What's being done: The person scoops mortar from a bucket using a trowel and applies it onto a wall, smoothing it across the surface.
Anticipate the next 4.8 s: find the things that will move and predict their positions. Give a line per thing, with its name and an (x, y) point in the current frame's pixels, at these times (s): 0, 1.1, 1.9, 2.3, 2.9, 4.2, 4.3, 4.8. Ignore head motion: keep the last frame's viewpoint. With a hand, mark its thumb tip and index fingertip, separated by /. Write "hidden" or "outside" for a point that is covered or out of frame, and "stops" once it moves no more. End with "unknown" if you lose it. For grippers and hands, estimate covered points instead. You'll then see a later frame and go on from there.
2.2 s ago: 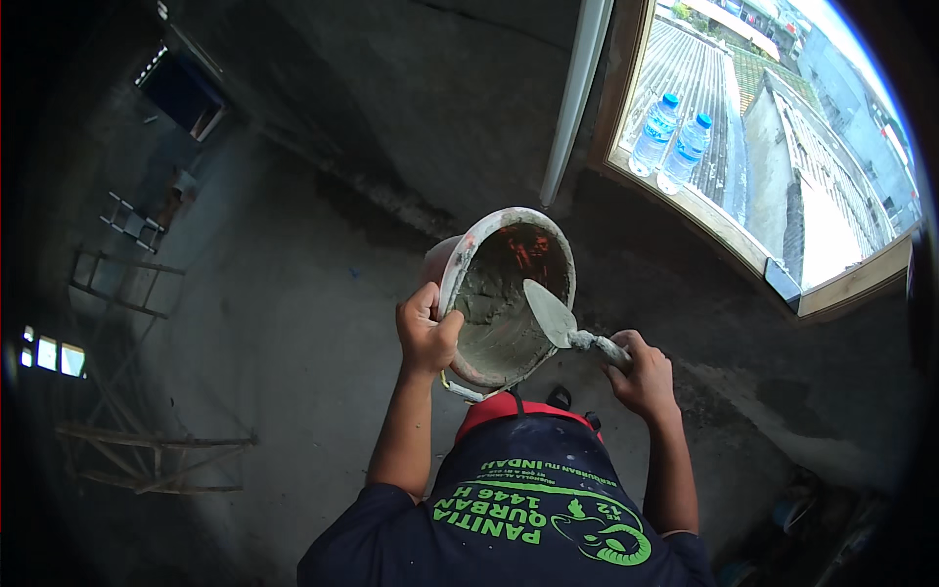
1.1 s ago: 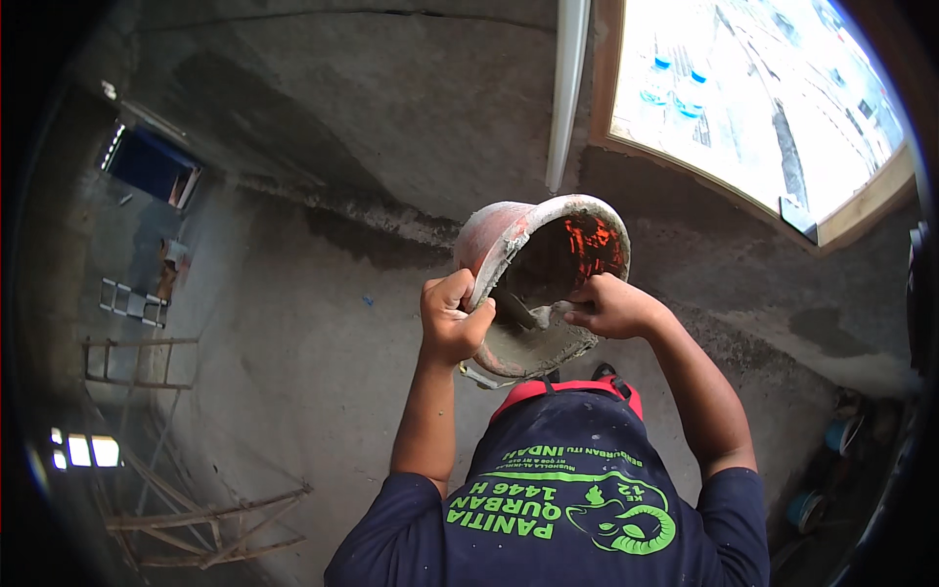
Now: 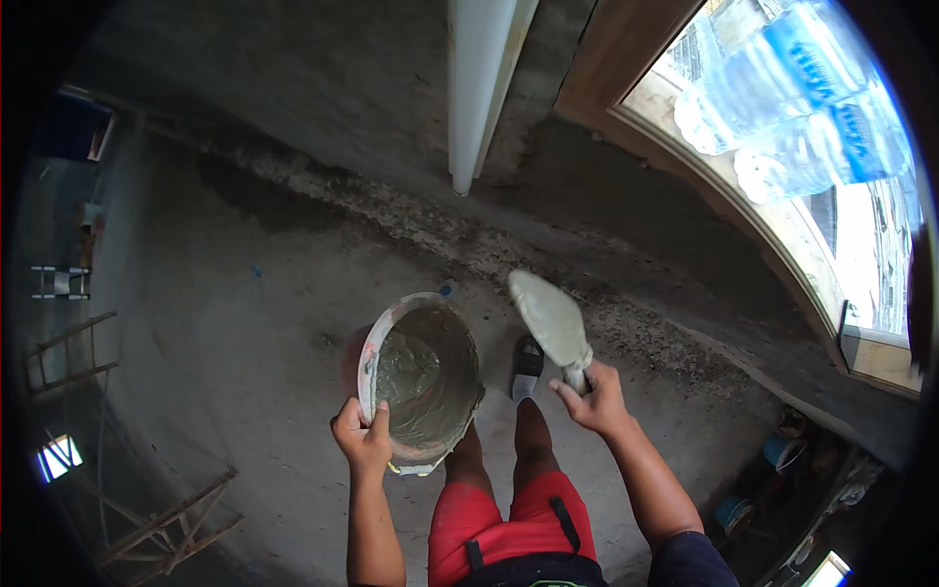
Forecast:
orange mortar-stained bucket: (414, 382) (422, 385) (431, 393) (427, 390) (431, 392) (408, 455) (420, 488) (478, 560)
pointed metal trowel: (559, 333) (567, 233) (615, 262) (591, 243) (634, 263) (587, 446) (540, 479) (466, 515)
left hand: (384, 404)/(367, 428) (401, 415)/(387, 428) (405, 422)/(391, 432) (404, 420)/(389, 432) (406, 422)/(391, 433) (366, 474)/(353, 487) (365, 503)/(348, 519) (380, 568)/(342, 584)
right hand: (553, 387)/(566, 372) (567, 287)/(577, 267) (613, 299)/(624, 284) (589, 278)/(602, 260) (633, 304)/(643, 288) (608, 486)/(608, 479) (577, 515)/(581, 491) (520, 533)/(517, 505)

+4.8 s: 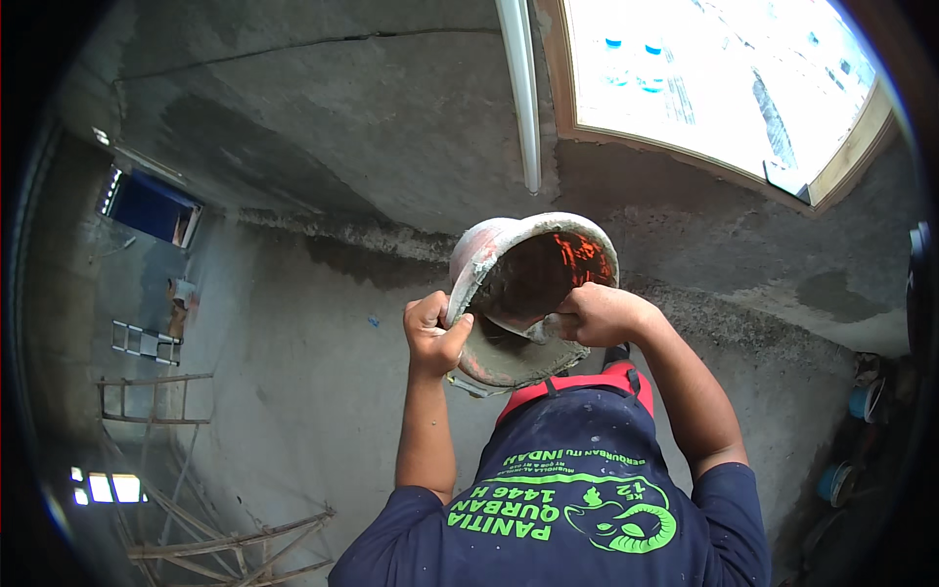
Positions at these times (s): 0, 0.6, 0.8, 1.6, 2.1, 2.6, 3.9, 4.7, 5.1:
orange mortar-stained bucket: (531, 299) (533, 294) (529, 285) (532, 313) (546, 334) (542, 340) (537, 348) (540, 345) (509, 303)
pointed metal trowel: (531, 323) (516, 327) (533, 341) (600, 308) (630, 242) (641, 245) (619, 218) (694, 264) (691, 361)
left hand: (468, 317)/(439, 329) (466, 311)/(436, 321) (464, 295)/(440, 308) (515, 333)/(505, 342) (523, 352)/(512, 358) (521, 358)/(511, 363) (521, 369)/(511, 374) (515, 367)/(504, 375) (483, 332)/(471, 344)
right hand: (572, 337)/(568, 322) (565, 335)/(574, 345) (592, 345)/(587, 360) (614, 331)/(618, 317) (631, 271)/(636, 259) (645, 271)/(650, 260) (629, 250)/(634, 239) (694, 296)/(704, 294) (696, 387)/(706, 383)

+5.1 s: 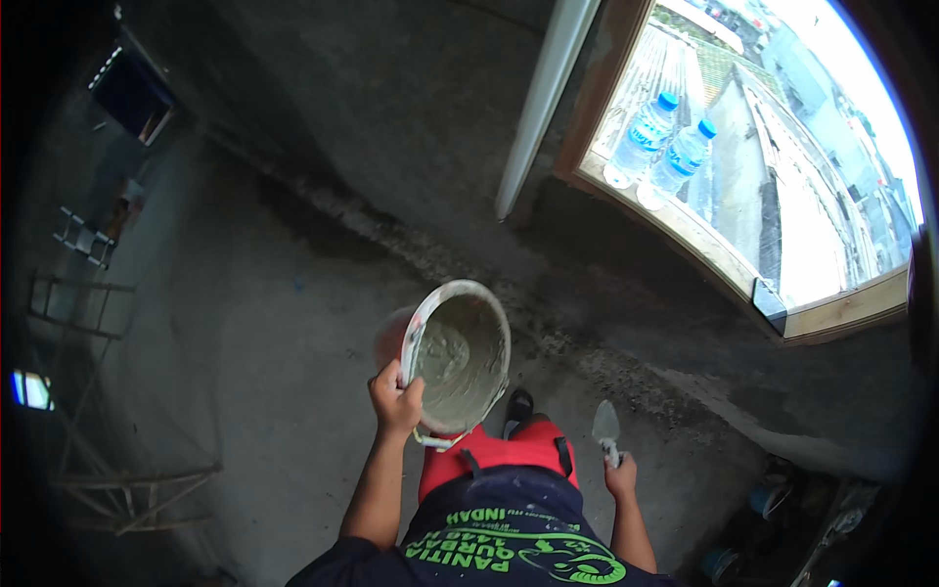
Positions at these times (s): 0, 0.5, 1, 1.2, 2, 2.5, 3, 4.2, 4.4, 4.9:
orange mortar-stained bucket: (449, 358) (456, 347) (457, 343) (454, 346) (444, 346) (464, 335) (451, 385) (440, 397) (440, 402) (453, 402)
pointed metal trowel: (607, 431) (469, 386) (452, 367) (434, 382) (443, 385) (499, 404) (569, 346) (557, 268) (564, 284) (600, 288)
left hand: (414, 381)/(399, 391) (384, 372)/(352, 384) (374, 371)/(343, 380) (372, 365)/(340, 374) (371, 358)/(335, 368) (404, 331)/(367, 349) (435, 398)/(420, 413) (428, 418)/(418, 428) stops
right hand: (606, 458)/(616, 456) (533, 399)/(538, 371) (496, 375)/(499, 367) (487, 381)/(487, 369) (492, 392)/(503, 393) (551, 434)/(533, 442) (573, 382)/(579, 369) (563, 307)/(571, 294) (574, 313)/(583, 303) (602, 326)/(612, 316)

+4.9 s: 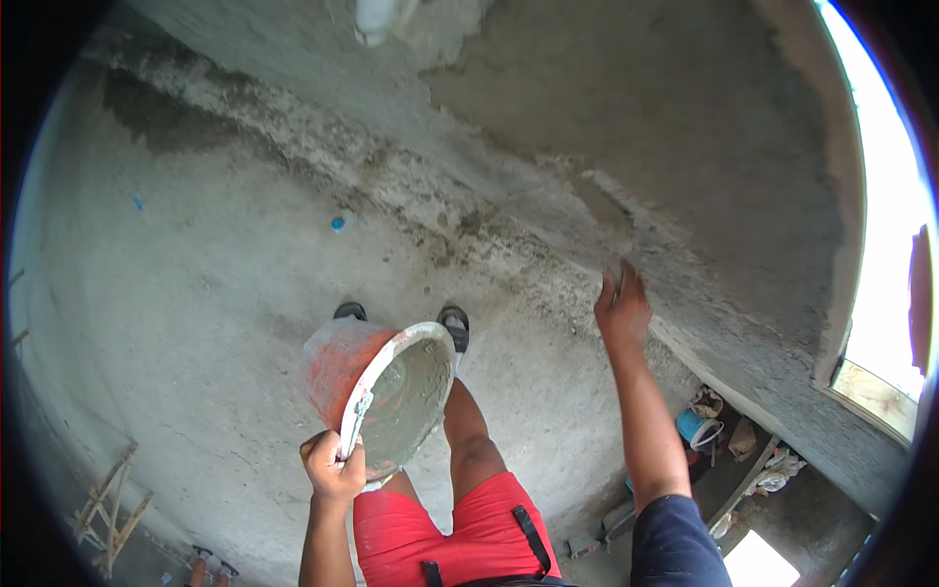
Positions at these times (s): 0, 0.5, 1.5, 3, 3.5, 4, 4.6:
orange mortar-stained bucket: (381, 399) (350, 510) (331, 555) hidden hidden hidden hidden
pointed metal trowel: (610, 220) (573, 442) (567, 407) outside outside outside outside
left hand: (355, 441)/(342, 459) (315, 542)/(298, 569) (229, 574)/outside unknown
right hand: (605, 278)/(620, 265) (578, 456)/(584, 455) (563, 443)/(572, 437) outside outside outside outside/(618, 578)

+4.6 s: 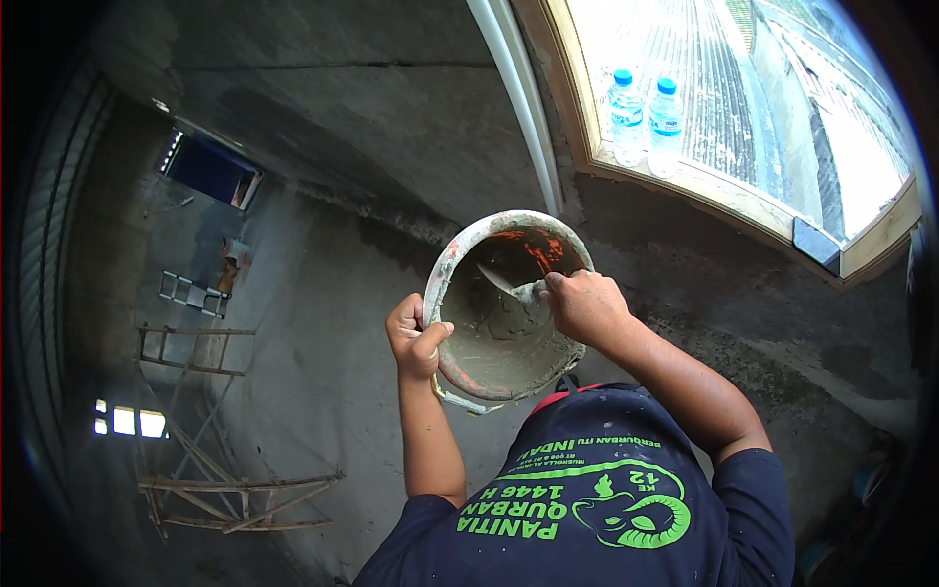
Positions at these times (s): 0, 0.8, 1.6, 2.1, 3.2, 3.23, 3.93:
orange mortar-stained bucket: (508, 307) (519, 323) (492, 318) (500, 325) (506, 369) stops
pointed metal trowel: (518, 289) (508, 345) (553, 362) (558, 375) (645, 267) (647, 268) (633, 266)
left hand: (445, 325)/(420, 330) (458, 334)/(431, 337) (458, 330)/(437, 340) (464, 337)/(444, 345) (485, 389)/(473, 393) stops
right hand: (548, 303)/(563, 302) (546, 334)/(558, 334) (586, 388)/(591, 371) (576, 407)/(586, 391) (640, 301)/(648, 290) (644, 303)/(652, 293) (640, 299)/(645, 285)

